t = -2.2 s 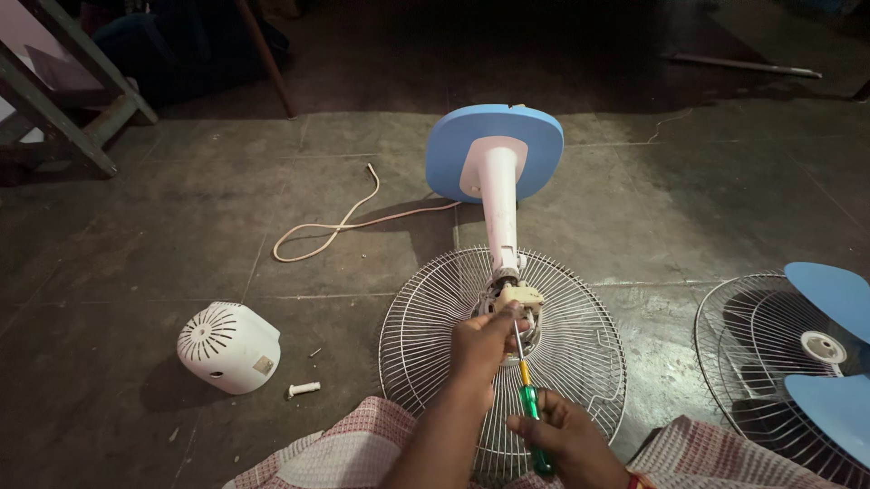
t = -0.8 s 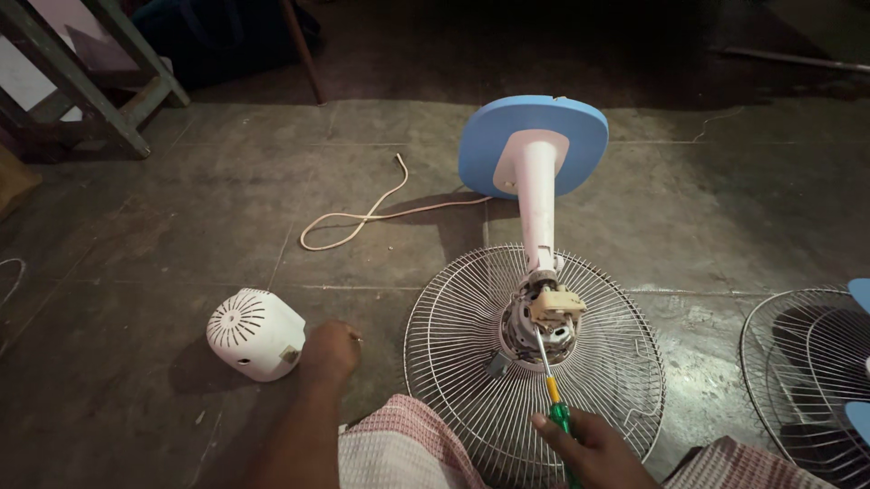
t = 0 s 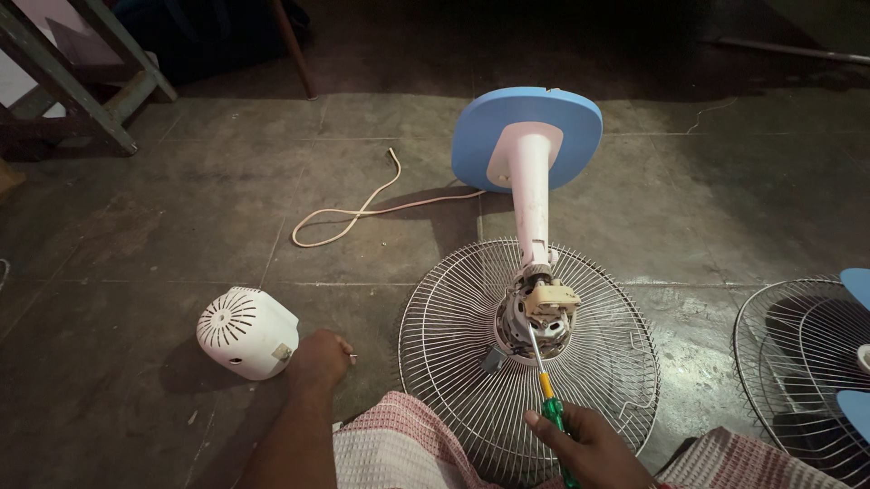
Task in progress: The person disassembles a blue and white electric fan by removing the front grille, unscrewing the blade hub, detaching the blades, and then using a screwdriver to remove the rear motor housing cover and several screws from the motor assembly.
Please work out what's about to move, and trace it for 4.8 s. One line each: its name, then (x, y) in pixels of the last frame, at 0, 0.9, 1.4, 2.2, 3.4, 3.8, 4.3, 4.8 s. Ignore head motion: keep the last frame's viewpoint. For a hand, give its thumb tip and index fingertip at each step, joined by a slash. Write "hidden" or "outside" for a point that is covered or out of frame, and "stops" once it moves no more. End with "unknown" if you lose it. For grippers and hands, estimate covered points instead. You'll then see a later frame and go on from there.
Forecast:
green and yellow screwdriver: (546, 387) (549, 382) (602, 362) (591, 369) (587, 369) (582, 374) (578, 371) (564, 377)
left hand: (349, 356)/(348, 357) (348, 360)/(347, 353) (432, 307)/(425, 296) (571, 365)/(572, 364) (592, 393)/(579, 428) (596, 392)/(607, 428) (564, 376)/(595, 424) (554, 386)/(566, 417)
right hand: (531, 413)/(553, 444) (549, 400)/(550, 419) (614, 364)/(602, 412) (603, 382)/(584, 387) (584, 375)/(576, 399) (622, 316)/(606, 318) (602, 297)/(562, 289) (581, 317)/(560, 296)

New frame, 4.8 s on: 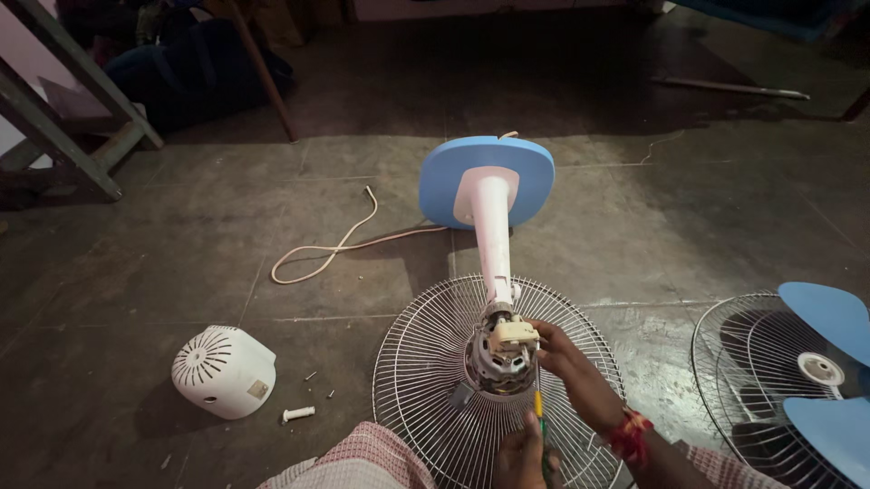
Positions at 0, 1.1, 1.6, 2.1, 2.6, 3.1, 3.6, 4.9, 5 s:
green and yellow screwdriver: (538, 406) (552, 404) (555, 403) (557, 401) stops
left hand: (529, 416)/(543, 447) (572, 422)/(576, 450) (545, 423)/(584, 449) (588, 434)/(575, 453) (555, 431)/(602, 441) (578, 441)/(576, 456) (565, 431)/(605, 433) (594, 445)/(588, 451) (604, 461)/(582, 452)
right hand: (543, 345)/(526, 326) (545, 377)/(543, 390) (557, 379)/(532, 379) (553, 376)/(548, 386) (562, 381)/(533, 384) (542, 384)/(558, 398) (570, 384)/(543, 385) (550, 386)/(550, 389) (548, 386)/(550, 390)

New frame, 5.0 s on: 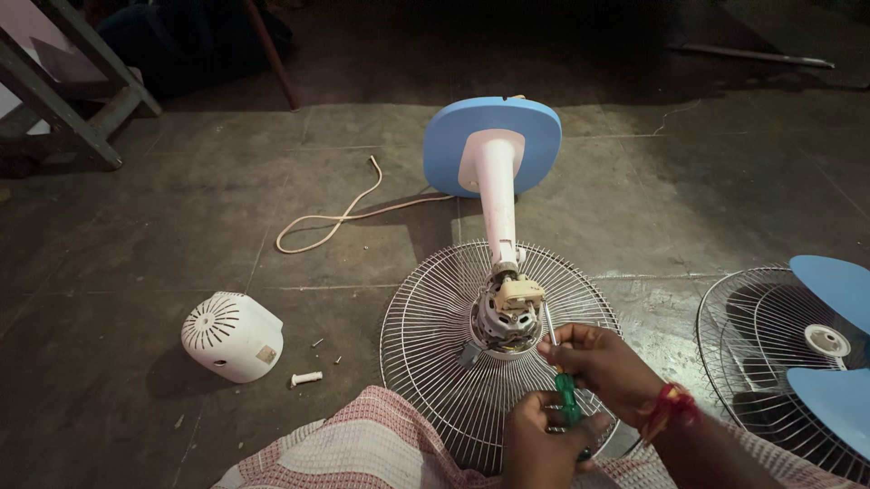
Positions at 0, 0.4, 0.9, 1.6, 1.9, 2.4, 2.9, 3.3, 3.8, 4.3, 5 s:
green and yellow screwdriver: (559, 363) (562, 363) (544, 365) (548, 378) (494, 366) (270, 277) (237, 268) (285, 262) (494, 322) (531, 372) (576, 346)
small metal screw: hidden hidden hidden (532, 300) (520, 299) hidden hidden hidden (341, 357) stops
left hand: (596, 415)/(576, 409) (565, 398)/(586, 393) (547, 384)/(566, 398) (535, 399)/(562, 407) (505, 373)/(525, 381) (284, 277)/(309, 304) (252, 269)/(285, 289) (296, 281)/(324, 293) (490, 357)/(503, 371) (534, 401)/(540, 423) (516, 374)/(510, 370)
right hand: (544, 346)/(546, 350) (557, 344)/(540, 349) (544, 334)/(533, 350) (540, 310)/(535, 307) (530, 311)/(527, 299) (346, 345)/(346, 334) (339, 355)/(344, 350) (367, 315)/(361, 307) (537, 350)/(530, 345) (529, 380)/(529, 377) (571, 348)/(566, 367)

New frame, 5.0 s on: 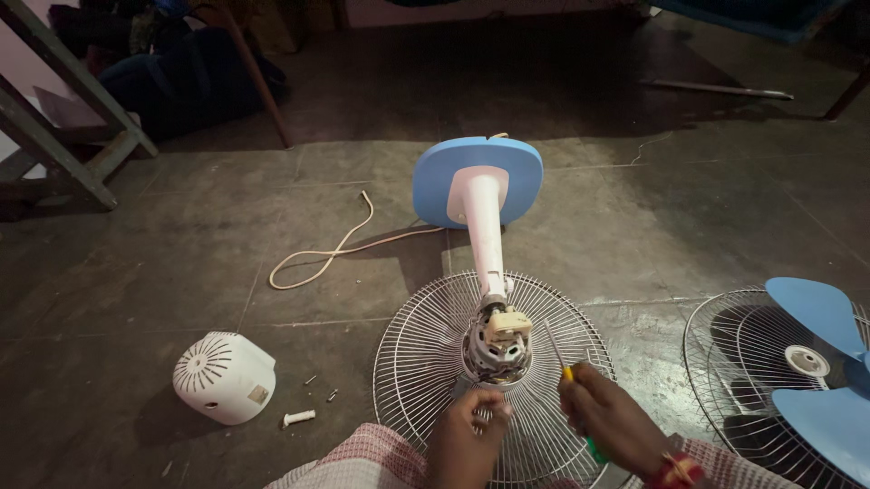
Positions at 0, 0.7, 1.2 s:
green and yellow screwdriver: (568, 376) (547, 341) (550, 348)
left hand: (510, 407)/(504, 402) (511, 385)/(486, 330) (512, 382)/(489, 337)
right hand: (563, 379)/(559, 398) (534, 350)/(533, 334) (535, 356)/(534, 339)

